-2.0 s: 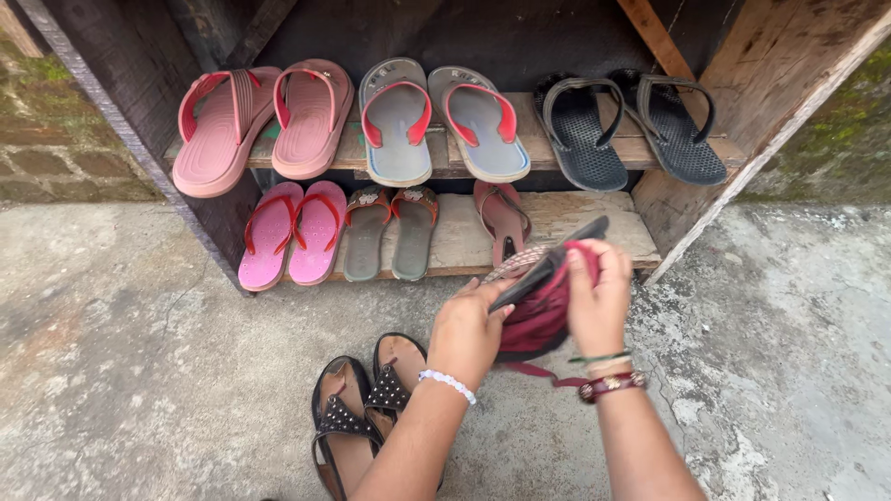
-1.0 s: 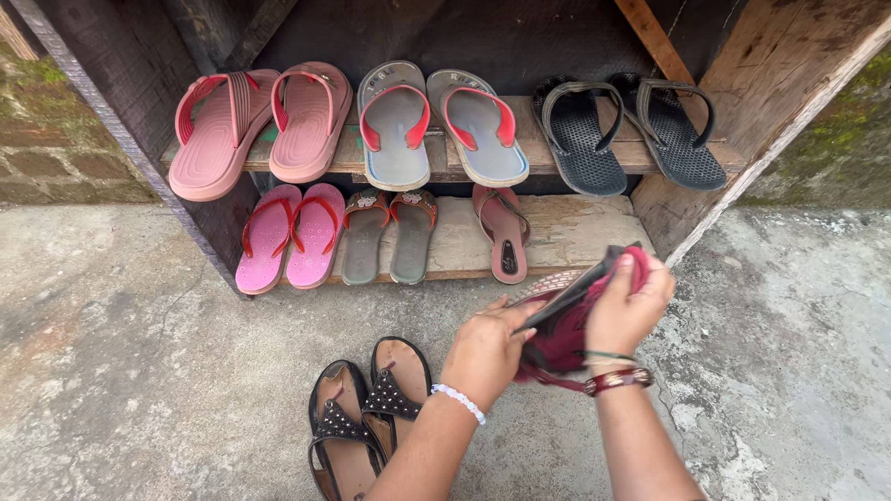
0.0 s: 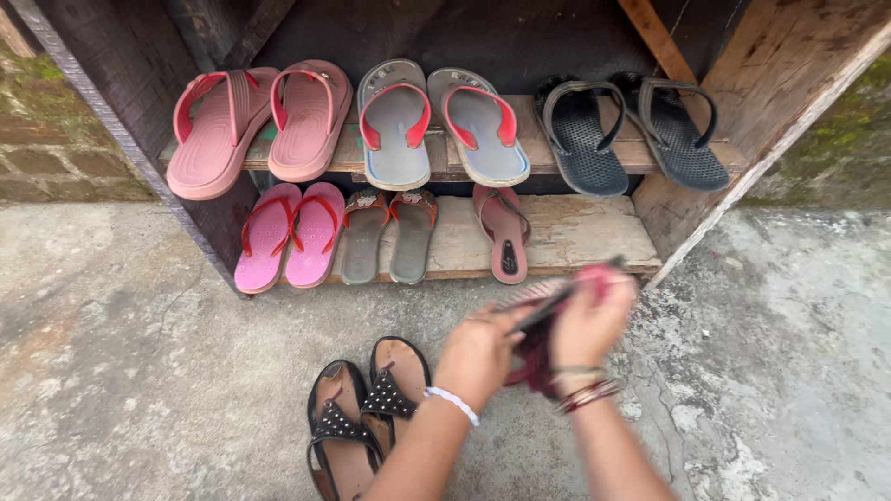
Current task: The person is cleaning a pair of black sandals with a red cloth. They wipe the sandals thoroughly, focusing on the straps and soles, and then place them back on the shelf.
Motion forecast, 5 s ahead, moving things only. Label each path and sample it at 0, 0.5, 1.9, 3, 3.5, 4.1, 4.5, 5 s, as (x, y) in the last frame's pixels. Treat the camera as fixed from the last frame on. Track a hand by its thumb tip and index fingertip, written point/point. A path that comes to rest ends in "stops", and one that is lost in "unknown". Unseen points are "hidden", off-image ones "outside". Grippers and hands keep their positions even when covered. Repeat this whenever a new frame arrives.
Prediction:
black-soled sandal with beige strap: (543, 306) (533, 313) (529, 321) (519, 327) (519, 318) (476, 322) (478, 341) (469, 340)
dark red cloth: (550, 341) (546, 342) (552, 318) (536, 369) (536, 363) (519, 371) (549, 339) (490, 364)
left hand: (516, 334)/(530, 308) (506, 338)/(524, 311) (527, 336)/(529, 300) (516, 346)/(528, 302) (519, 343)/(521, 292) (491, 335)/(460, 279) (480, 301)/(464, 285) (447, 284)/(461, 282)
right hand: (591, 274)/(592, 276) (582, 273)/(582, 276) (552, 260)/(550, 262) (541, 263)/(540, 268) (555, 271)/(546, 270) (548, 297)/(545, 299) (551, 271)/(544, 273) (482, 324)/(477, 310)

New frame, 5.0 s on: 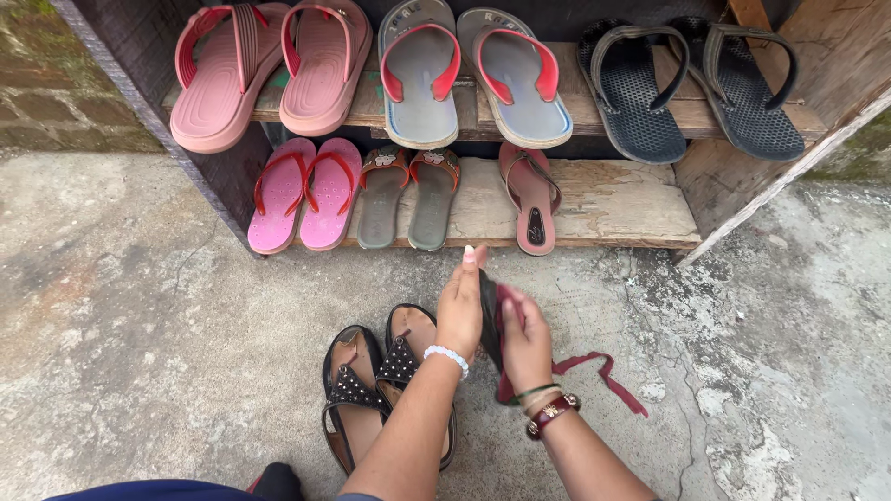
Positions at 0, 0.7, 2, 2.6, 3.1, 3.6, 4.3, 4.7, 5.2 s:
black-soled sandal with beige strap: (490, 313) (483, 298) (503, 297) (500, 296) (490, 295) (489, 290) (488, 300) (482, 304) (482, 291)
dark red cloth: (512, 341) (545, 333) (506, 343) (501, 342) (501, 332) (502, 318) (495, 336) (524, 320) (502, 336)
left hand: (469, 252)/(484, 250) (449, 249)/(473, 242) (488, 256)/(509, 250) (490, 263)/(509, 259) (476, 259)/(497, 252) (468, 250)/(505, 249) (488, 268)/(492, 268) (463, 264)/(471, 260) (489, 271)/(482, 264)
right hand: (505, 298)/(501, 281) (559, 290)/(554, 280) (508, 302)/(504, 283) (518, 292)/(510, 275) (515, 298)/(504, 282) (508, 306)/(496, 284) (509, 285)/(498, 266) (528, 291)/(526, 282) (502, 315)/(501, 295)

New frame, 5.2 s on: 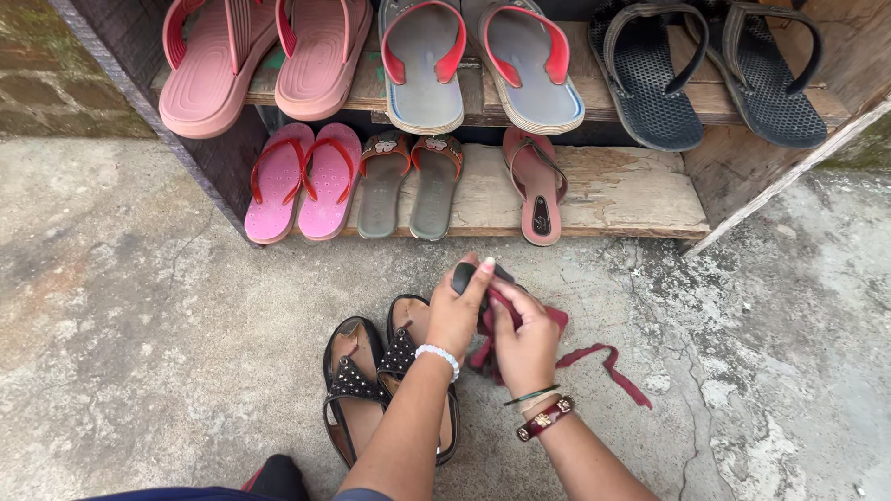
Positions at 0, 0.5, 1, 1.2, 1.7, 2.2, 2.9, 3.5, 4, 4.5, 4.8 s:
black-soled sandal with beige strap: (480, 285) (487, 304) (469, 304) (467, 300) (468, 303) (477, 308) (485, 308) (480, 312) (481, 320) (500, 331) (506, 344)
dark red cloth: (501, 331) (636, 324) (507, 327) (474, 330) (477, 351) (483, 358) (497, 361) (494, 351) (493, 354) (545, 345) (531, 358)
left hand: (488, 265)/(480, 258) (481, 279)/(475, 257) (461, 271)/(469, 269) (445, 271)/(465, 270) (454, 267)/(468, 285) (475, 278)/(476, 281) (470, 283)/(476, 282) (467, 287)/(474, 294) (469, 306)/(473, 303) (486, 331)/(490, 332) (500, 345)/(502, 332)
right hand: (501, 309)/(500, 289) (710, 276)/(698, 261) (527, 287)/(525, 277) (472, 313)/(474, 288) (484, 311)/(482, 289) (500, 310)/(499, 291) (510, 328)/(497, 293) (503, 334)/(491, 309) (493, 337)/(483, 309) (576, 300)/(573, 295) (544, 329)/(539, 312)

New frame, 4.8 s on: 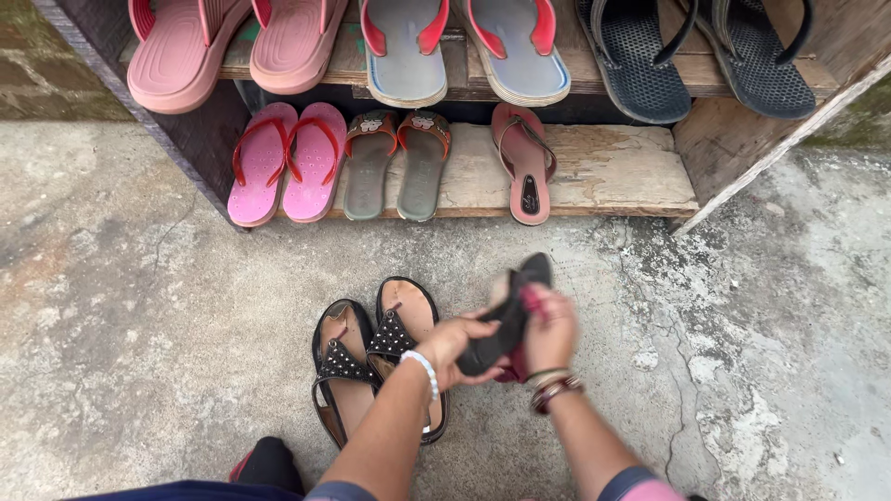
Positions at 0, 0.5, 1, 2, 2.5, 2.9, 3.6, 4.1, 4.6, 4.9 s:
black-soled sandal with beige strap: (501, 320) (517, 314) (530, 327) (533, 311) (522, 319) (509, 329) (493, 324) stops
dark red cloth: (526, 334) (537, 331) (558, 338) (556, 342) (547, 354) (542, 349) (552, 321) stops
left hand: (494, 321)/(497, 309) (507, 319)/(513, 306) (514, 336)/(520, 315) (508, 334)/(515, 302) (507, 338)/(509, 307) (494, 345)/(496, 312) (484, 358)/(466, 328) (483, 354)/(467, 327) stops
right hand: (539, 306)/(534, 289) (559, 298)/(556, 274) (579, 287)/(577, 269) (586, 284)/(588, 257) (573, 291)/(565, 274) (565, 300)/(550, 284) (515, 325)/(495, 306) (515, 312)/(503, 297) (511, 305)/(505, 300) (500, 322)/(497, 312)

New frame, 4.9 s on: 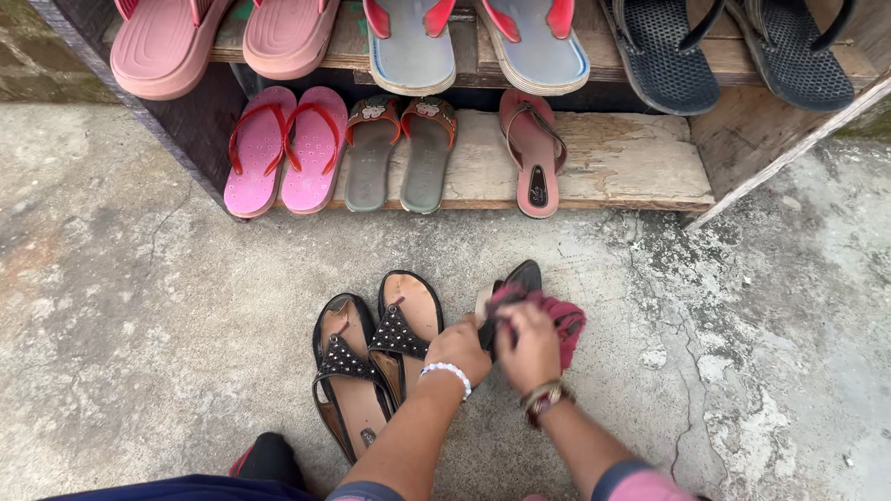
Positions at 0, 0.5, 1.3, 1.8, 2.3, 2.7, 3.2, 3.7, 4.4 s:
black-soled sandal with beige strap: (493, 320) (492, 329) (484, 341) (487, 336) (490, 336) (497, 329) stops
dark red cloth: (555, 320) (556, 333) (562, 325) (564, 320) (566, 313) (548, 320) (555, 307) (563, 299) (547, 325)
left hand: (487, 352)/(471, 325) (487, 348)/(464, 320) (480, 363)/(452, 327) (480, 367)/(458, 331) (481, 368)/(461, 336) (481, 369)/(463, 334) (481, 368)/(463, 334) (480, 367)/(461, 331) (492, 357)/(466, 323)
right hand: (505, 324)/(503, 314) (594, 282)/(596, 269) (518, 319)/(512, 301) (521, 304)/(519, 288) (527, 306)/(510, 295) (541, 288)/(530, 278) (535, 292)/(525, 276) (520, 296)/(514, 284) (547, 309)/(542, 296)

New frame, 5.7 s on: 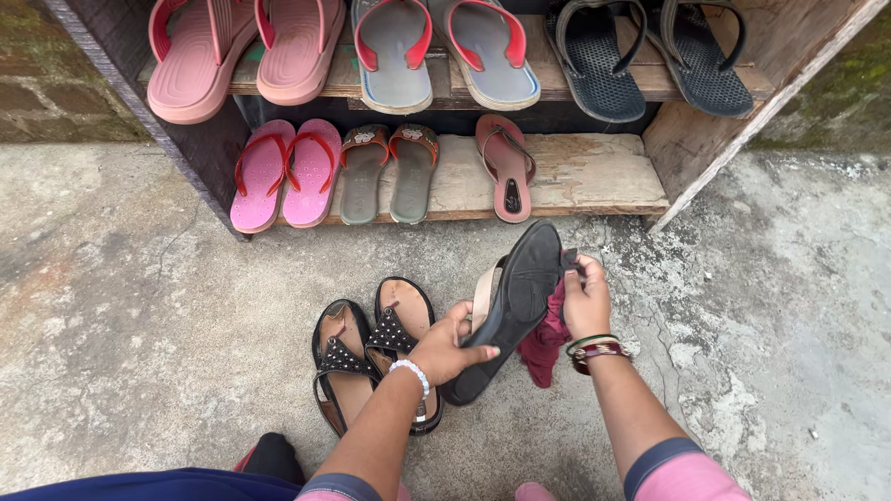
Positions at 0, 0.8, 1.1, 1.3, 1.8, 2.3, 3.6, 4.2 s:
black-soled sandal with beige strap: (507, 312) (500, 300) (494, 295) (515, 296) (508, 288) (506, 291) (496, 291) (508, 306)
dark red cloth: (548, 331) (533, 300) (507, 309) (532, 318) (523, 313) (522, 313) (523, 267) (535, 284)
left hand: (495, 355)/(485, 311) (500, 320)/(498, 263) (490, 320)/(490, 269) (503, 328)/(514, 279) (494, 321)/(501, 272) (495, 322)/(503, 271) (485, 314)/(501, 268) (488, 326)/(519, 287)
right hand: (568, 270)/(568, 257) (565, 235)/(559, 227) (515, 279)/(517, 260) (550, 254)/(551, 237) (540, 256)/(541, 237) (542, 257)/(537, 245) (538, 270)/(524, 256) (557, 259)/(544, 243)

